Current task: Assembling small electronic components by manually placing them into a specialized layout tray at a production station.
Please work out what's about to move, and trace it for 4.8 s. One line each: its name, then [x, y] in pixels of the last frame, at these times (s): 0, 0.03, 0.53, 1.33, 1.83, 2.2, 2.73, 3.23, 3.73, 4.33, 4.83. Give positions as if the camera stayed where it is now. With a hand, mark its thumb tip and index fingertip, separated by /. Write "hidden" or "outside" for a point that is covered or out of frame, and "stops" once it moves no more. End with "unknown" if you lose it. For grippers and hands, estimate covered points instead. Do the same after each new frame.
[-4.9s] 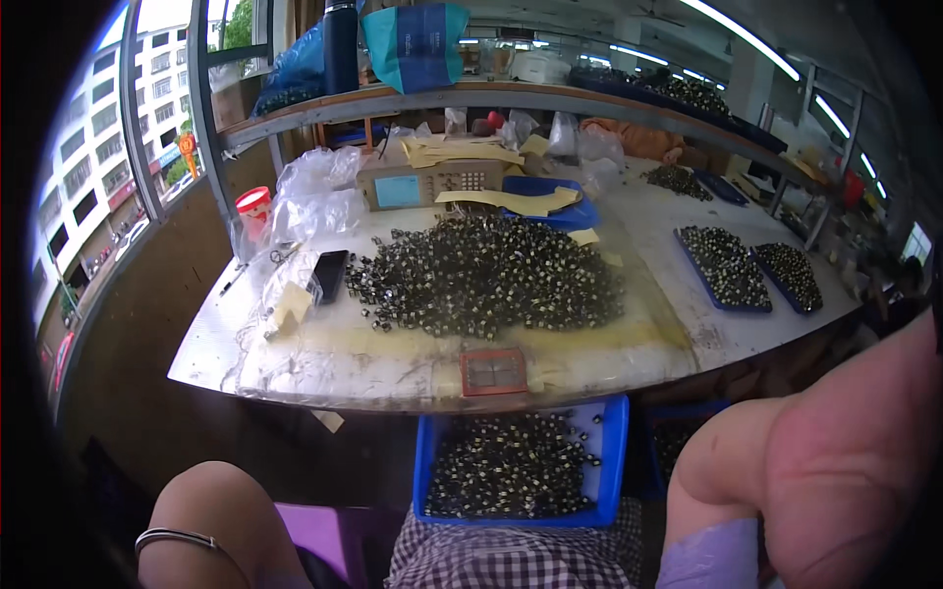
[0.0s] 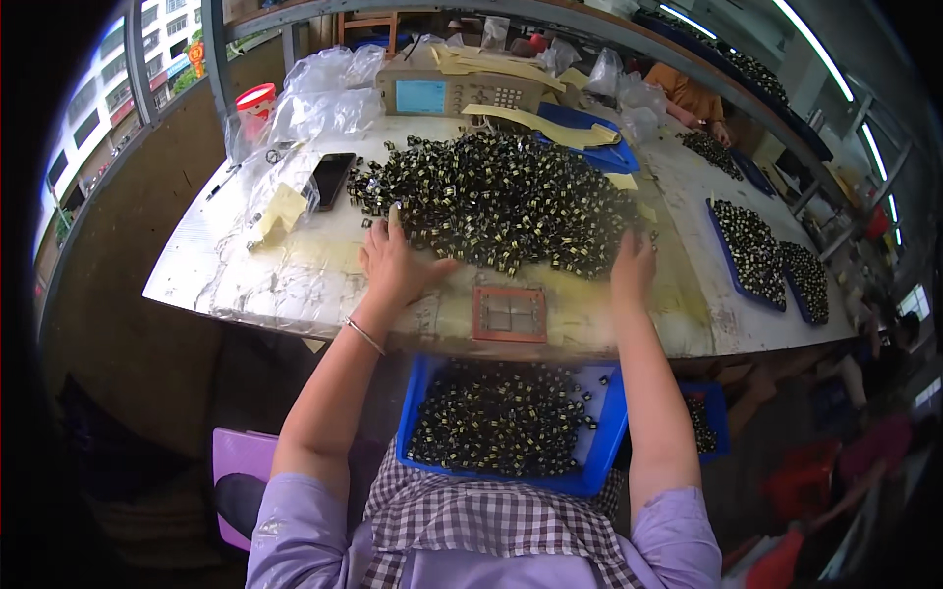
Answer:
small black and yellow component: hidden hidden hidden hidden [534, 298] [539, 302] [509, 309] hidden hidden hidden hidden
small black and yellow component: hidden hidden hidden hidden [512, 287] [512, 287] [512, 287] [512, 287] [518, 293] [527, 290] [519, 311]
left hand: [458, 266]/[403, 202] [460, 268]/[408, 202] [521, 279]/[491, 214] [474, 266]/[479, 252] [497, 304]/[503, 290] [487, 313]/[493, 293] [500, 311]/[504, 298] [515, 317]/[516, 304] [517, 319]/[517, 309] [513, 347]/[519, 333] [511, 410]/[524, 394]
right hand: [633, 235]/[651, 237] [626, 231]/[643, 232] [528, 186]/[539, 171] [536, 311]/[536, 299] [540, 310]/[536, 290] [537, 312]/[540, 293] [518, 316]/[522, 306] [529, 290]/[526, 281] [530, 302]/[523, 284] [526, 298]/[525, 282] [527, 319]/[524, 304]

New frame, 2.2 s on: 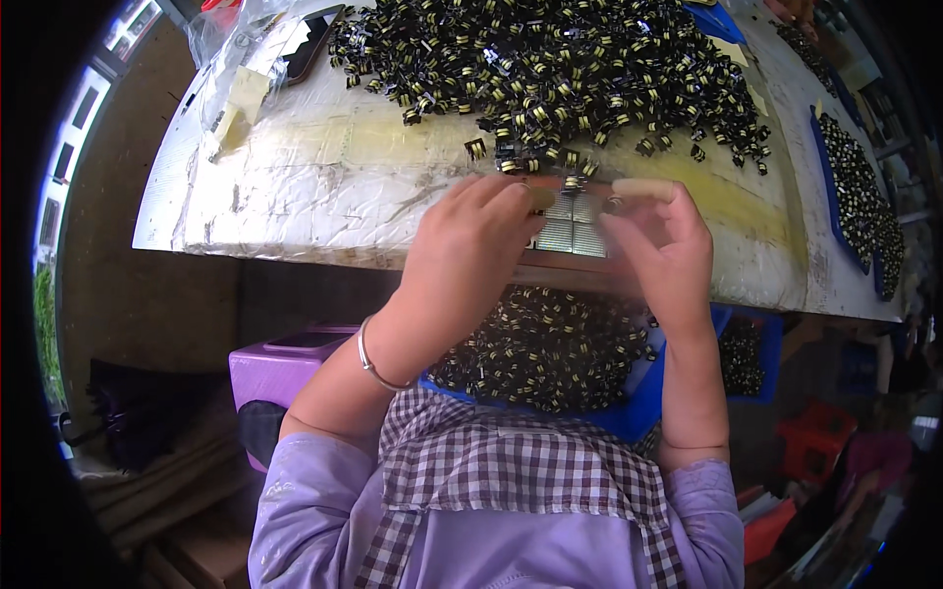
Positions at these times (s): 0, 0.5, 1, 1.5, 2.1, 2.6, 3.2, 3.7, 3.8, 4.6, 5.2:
small black and yellow component: [611, 205] [566, 215] hidden hidden hidden hidden hidden hidden hidden hidden hidden
small black and yellow component: [575, 183] [575, 183] [575, 183] [581, 190] [595, 186] [580, 218] [573, 227] hidden hidden hidden hidden
small black and yellow component: hidden hidden hidden hidden hidden hidden hidden [586, 160] [584, 160] [599, 187] [601, 195]
left hand: [530, 221]/[542, 190] [550, 218]/[559, 198] [574, 228]/[578, 209] [576, 234]/[579, 219] [568, 275]/[578, 257] [554, 340]/[573, 320] [561, 347]/[568, 335] [494, 216]/[514, 188] [494, 214]/[518, 186] [566, 230]/[555, 220] [567, 224]/[564, 212]
right hand: [607, 219]/[614, 191] [579, 227]/[587, 213] [600, 190]/[596, 175] [598, 203]/[590, 177] [592, 197]/[592, 171] [591, 228]/[589, 207] [583, 236]/[584, 219] [590, 175]/[592, 149] [590, 174]/[591, 150] [605, 201]/[608, 177] [605, 207]/[606, 184]

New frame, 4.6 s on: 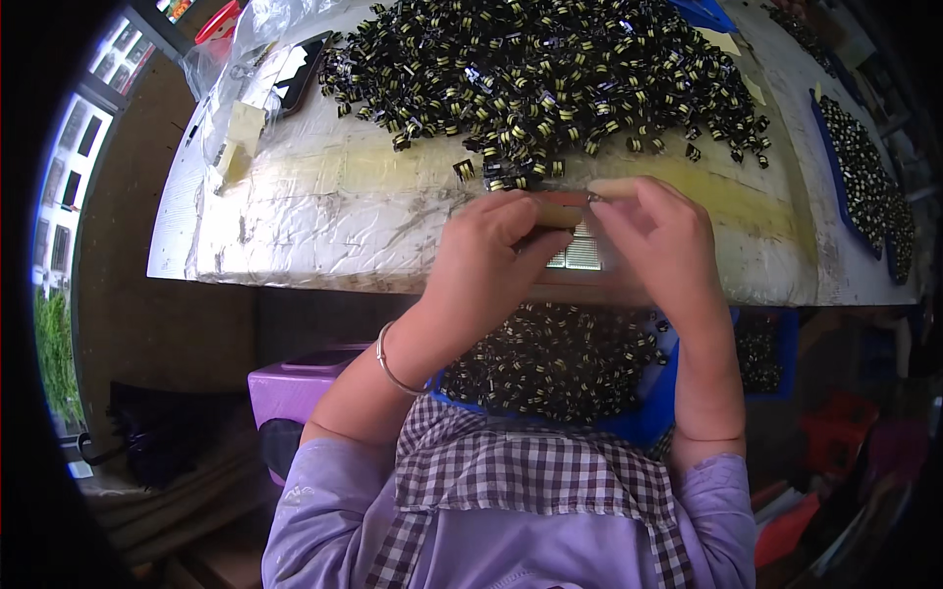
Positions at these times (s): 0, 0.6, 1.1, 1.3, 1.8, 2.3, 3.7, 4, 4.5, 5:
small black and yellow component: [594, 197] [596, 205] [568, 229] [568, 226] [591, 286] hidden hidden hidden hidden hidden
small black and yellow component: hidden hidden hidden [538, 184] [576, 231] [573, 232] hidden hidden hidden hidden
small black and yellow component: hidden hidden hidden hidden hidden [604, 194] [567, 231] hidden hidden hidden
small black and yellow component: hidden hidden hidden hidden hidden hidden hidden hidden [606, 182] [599, 209]
left hand: [563, 243]/[552, 234] [564, 236]/[561, 225] [527, 187]/[511, 170] [529, 194]/[518, 175] [559, 235]/[571, 214] [564, 242]/[559, 228] [520, 214]/[526, 189] [520, 217]/[525, 186] [566, 238]/[576, 219] [560, 241]/[571, 221]
right hand: [603, 210]/[604, 186] [602, 216]/[602, 193] [583, 237]/[580, 216] [583, 234]/[580, 213] [591, 175]/[588, 163] [605, 205]/[606, 179] [585, 243]/[577, 222] [580, 243]/[573, 228] [612, 193]/[613, 159] [600, 220]/[606, 196]

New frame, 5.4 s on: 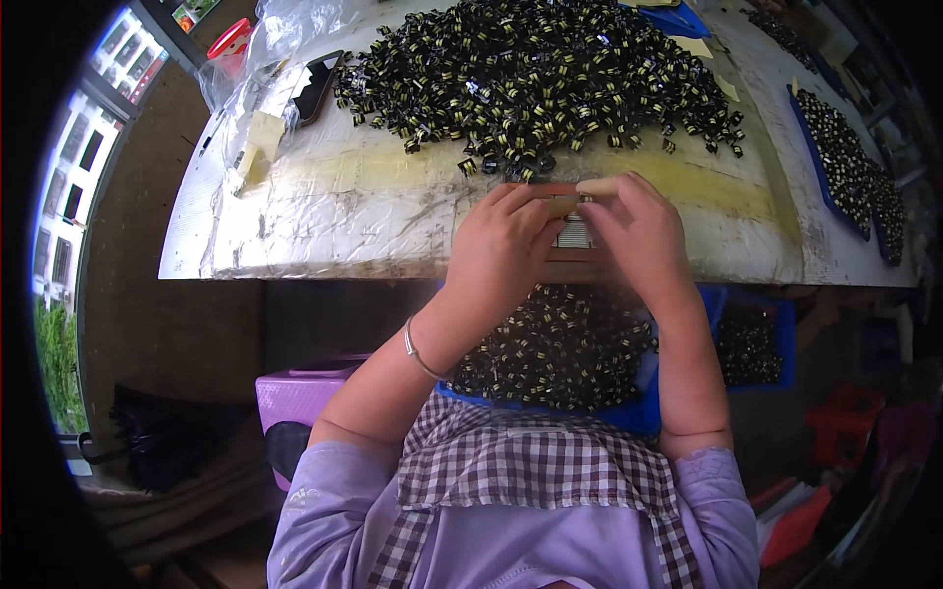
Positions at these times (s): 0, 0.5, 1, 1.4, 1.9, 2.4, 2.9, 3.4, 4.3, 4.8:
small black and yellow component: [585, 197] [554, 218] hidden hidden hidden hidden hidden hidden hidden hidden
small black and yellow component: hidden hidden hidden [567, 167] [580, 202] [553, 219] [553, 217] [551, 219] hidden hidden
left hand: [555, 222]/[561, 205] [530, 191]/[524, 181] [520, 207]/[514, 189] [558, 228]/[552, 214] [557, 227]/[554, 214] [517, 183]/[513, 171] [518, 188]/[511, 175] [518, 200]/[519, 185] [516, 200]/[519, 182] [511, 194]/[516, 174]
right hand: [589, 208]/[590, 189] [566, 225]/[564, 208] [558, 186]/[558, 169] [573, 180]/[572, 152] [585, 214]/[585, 189] [564, 225]/[564, 209] [563, 224]/[566, 211] [563, 223]/[571, 214] [592, 186]/[597, 160] [605, 192]/[611, 176]

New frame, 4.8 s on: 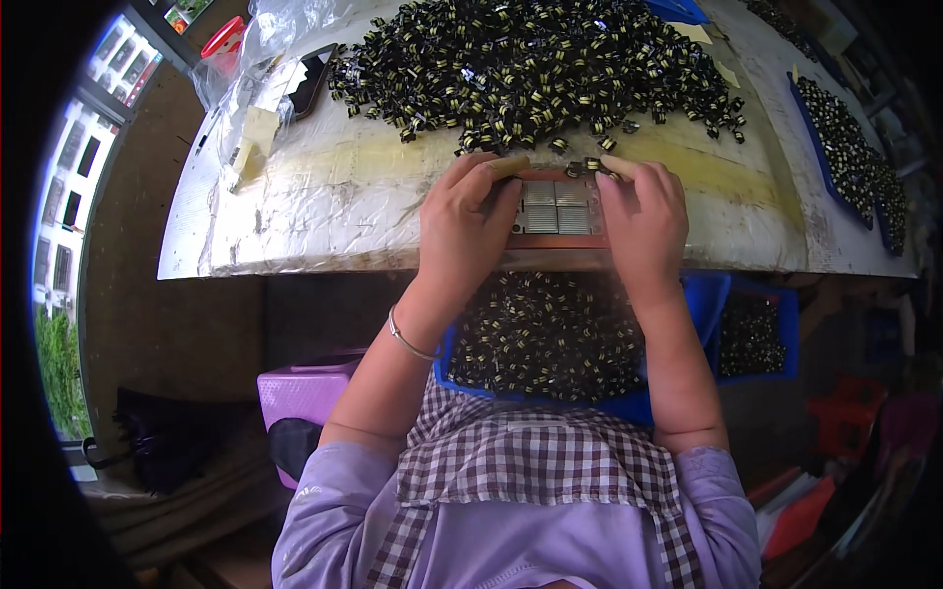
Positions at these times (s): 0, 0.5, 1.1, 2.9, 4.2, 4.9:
small black and yellow component: [594, 165] [594, 174] [583, 193] [587, 194] [587, 192] [554, 204]
left hand: [508, 182]/[513, 162] [501, 189]/[496, 174] [553, 217]/[552, 204] [556, 212]/[561, 195] [558, 207]/[557, 196] [522, 177]/[517, 156]
right hand: [604, 178]/[610, 162] [607, 190]/[615, 172] [592, 201]/[590, 175] [590, 200]/[595, 182] [596, 198]/[594, 179] [569, 206]/[572, 192]

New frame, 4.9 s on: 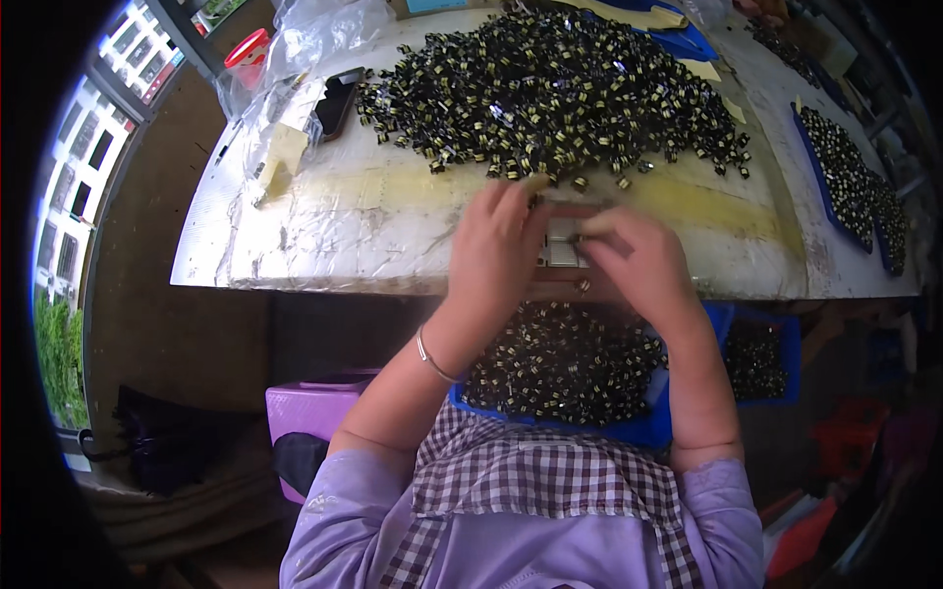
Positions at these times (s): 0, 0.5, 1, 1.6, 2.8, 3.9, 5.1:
small black and yellow component: [609, 206] [609, 206] [609, 210] [602, 218] [592, 217] stops
left hand: [547, 213]/[543, 192] [551, 233]/[546, 222] [577, 245]/[585, 230] [574, 243]/[575, 230] [578, 241]/[583, 229] [574, 242]/[563, 240] [574, 243]/[566, 236]
right hand: [589, 241]/[592, 228] [586, 245]/[592, 234] [610, 214]/[610, 194] [603, 228]/[606, 212] [598, 223]/[597, 206] [596, 226]/[595, 206] [594, 228]/[602, 215]

